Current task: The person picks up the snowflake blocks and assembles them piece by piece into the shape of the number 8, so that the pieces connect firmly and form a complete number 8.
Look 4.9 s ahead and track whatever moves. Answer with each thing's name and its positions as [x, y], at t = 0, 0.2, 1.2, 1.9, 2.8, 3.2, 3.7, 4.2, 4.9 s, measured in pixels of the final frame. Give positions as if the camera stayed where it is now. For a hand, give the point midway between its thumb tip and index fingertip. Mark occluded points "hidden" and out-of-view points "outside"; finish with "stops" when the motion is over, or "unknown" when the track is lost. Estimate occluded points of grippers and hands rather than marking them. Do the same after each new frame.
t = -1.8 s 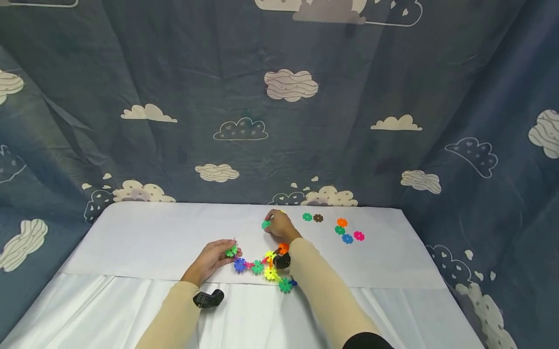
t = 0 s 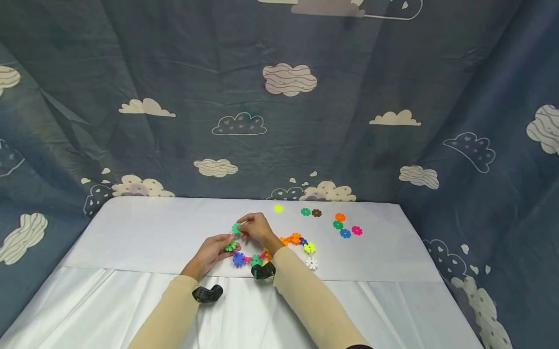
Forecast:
green snowflake block: [237, 229] [234, 231] [235, 235] [235, 236] [235, 235] [235, 235] [236, 238] [234, 242] [233, 242]
blue snowflake block: [345, 234] [345, 234] [345, 234] [343, 235] [248, 227] [242, 230] [240, 233] stops
right hand: [245, 225] [243, 226] [315, 218] [350, 233] [259, 226] [253, 229] [250, 231] [248, 232] [336, 218]

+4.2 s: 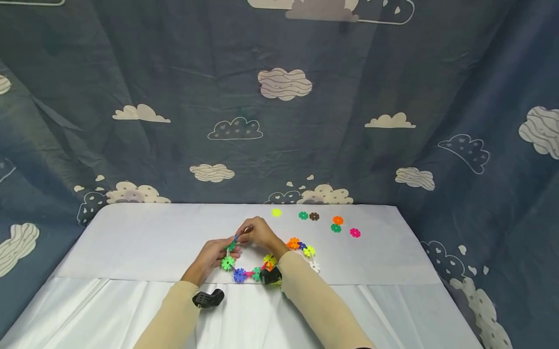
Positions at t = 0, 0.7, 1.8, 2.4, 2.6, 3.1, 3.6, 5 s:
green snowflake block: [231, 247] [231, 247] [228, 249] [229, 249] [229, 249] [229, 250] [228, 252] [222, 259]
blue snowflake block: [236, 239] [236, 239] [233, 241] [234, 240] [234, 240] [233, 241] [232, 245] [227, 250]
green snowflake block: [335, 228] hidden [285, 222] [241, 235] [240, 235] [239, 236] [236, 240] [233, 243]
right hand: [246, 237] [333, 221] [293, 220] [250, 230] [250, 229] [249, 232] [247, 235] [362, 232]

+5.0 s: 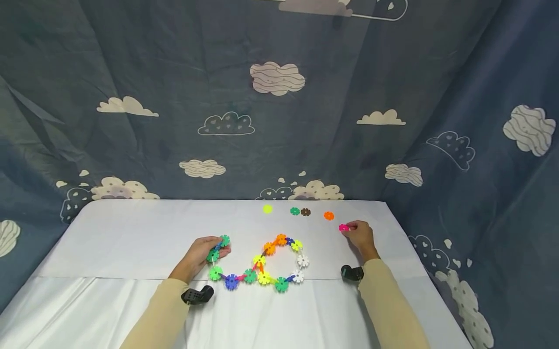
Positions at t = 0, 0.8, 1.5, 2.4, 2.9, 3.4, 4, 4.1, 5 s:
pink snowflake block: [344, 228] [262, 225] [235, 237] [231, 238] [227, 240] stops
orange snowflake block: [329, 216] [329, 216] [329, 216] [329, 216] [329, 216] [329, 216] [329, 216] [328, 216] [238, 234]
right hand: [352, 228] [273, 226] [246, 237] [240, 238] [244, 234] [323, 212] [337, 216] [336, 215] [247, 228]

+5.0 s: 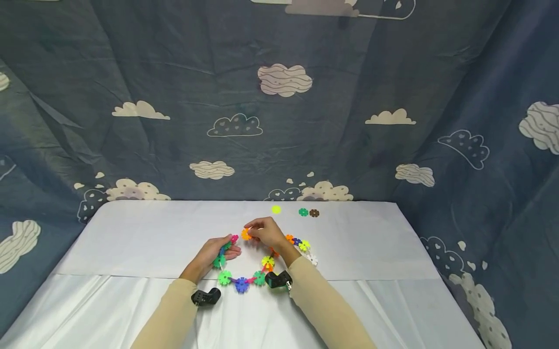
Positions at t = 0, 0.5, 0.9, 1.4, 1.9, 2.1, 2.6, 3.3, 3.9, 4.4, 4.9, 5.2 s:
orange snowflake block: [246, 235] [242, 235] [239, 236] [237, 237] stops
green snowflake block: [303, 212] [303, 212] [303, 212] [303, 212] [303, 212] [303, 212] [303, 212] [304, 212] [302, 216] [269, 230] [247, 241] [246, 241]
right hand: [255, 228] [251, 230] [249, 231] [247, 232] [247, 233] [249, 234] [274, 218] [311, 211] [311, 215] [280, 230] [258, 241] [257, 242]

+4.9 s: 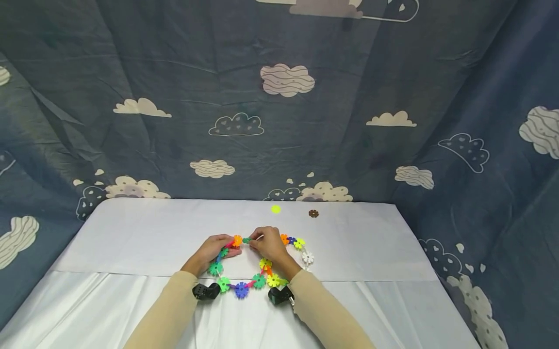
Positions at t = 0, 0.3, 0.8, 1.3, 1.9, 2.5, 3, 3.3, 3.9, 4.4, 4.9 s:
multicolored snowflake block chain: [267, 272] [268, 273] [268, 273] [267, 272] [268, 273] [268, 273] [269, 272] [269, 272] [269, 272] [278, 268] [282, 261]
green snowflake block: [216, 269] [216, 268] [215, 268] [215, 269] [216, 270] [216, 270] [216, 273] [217, 275] [217, 277] [229, 287] [237, 289]
blue snowflake block: [218, 259] [219, 259] [219, 259] [219, 259] [219, 260] [219, 260] [218, 263] [218, 265] [216, 268] [225, 279] [233, 280]
green snowflake block: [224, 252] [223, 252] [223, 252] [223, 252] [224, 253] [224, 254] [222, 255] [220, 258] [220, 261] [225, 270] [231, 272]
pink snowflake block: [231, 245] [230, 245] [229, 244] [229, 245] [230, 246] [229, 246] [228, 249] [226, 251] [224, 253] [228, 260] [232, 262]
orange snowflake block: [238, 241] [237, 241] [236, 240] [236, 240] [236, 241] [235, 241] [234, 240] [233, 248] [231, 248] [233, 253] [235, 255]
brown snowflake block: [314, 213] [314, 213] [314, 213] [314, 213] [314, 213] [314, 213] [314, 213] [314, 213] [312, 216] [313, 214] [262, 234]
left hand: [243, 239] [243, 239] [242, 238] [243, 238] [242, 238] [242, 240] [252, 242] [251, 243] [249, 243] [250, 246] [253, 248]
right hand: [258, 241] [257, 241] [256, 240] [254, 240] [254, 240] [253, 240] [254, 239] [282, 223] [320, 216] [318, 214] [269, 231]

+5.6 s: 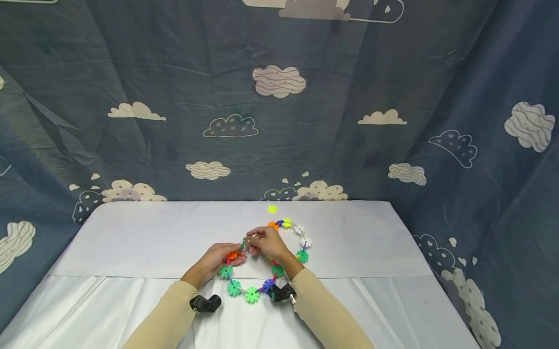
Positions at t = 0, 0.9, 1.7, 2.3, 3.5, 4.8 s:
green snowflake block: [234, 288] [235, 290] [239, 299] [237, 302] [238, 302] [242, 299]
blue snowflake block: [230, 280] [231, 282] [233, 292] stops
green snowflake block: [225, 271] [226, 275] [228, 284] stops
pink snowflake block: [227, 263] [227, 266] [228, 275] stops
orange snowflake block: [231, 256] [231, 260] [228, 265] stops
green snowflake block: [241, 247] [241, 249] [235, 256] stops
brown snowflake block: [246, 241] [243, 245] [241, 250] stops
neon yellow snowflake block: [272, 209] [272, 209] [272, 209] [273, 210] [253, 250] [248, 249]
right hand: [256, 237] [252, 241] [264, 227] [278, 210] [264, 249] [261, 249]

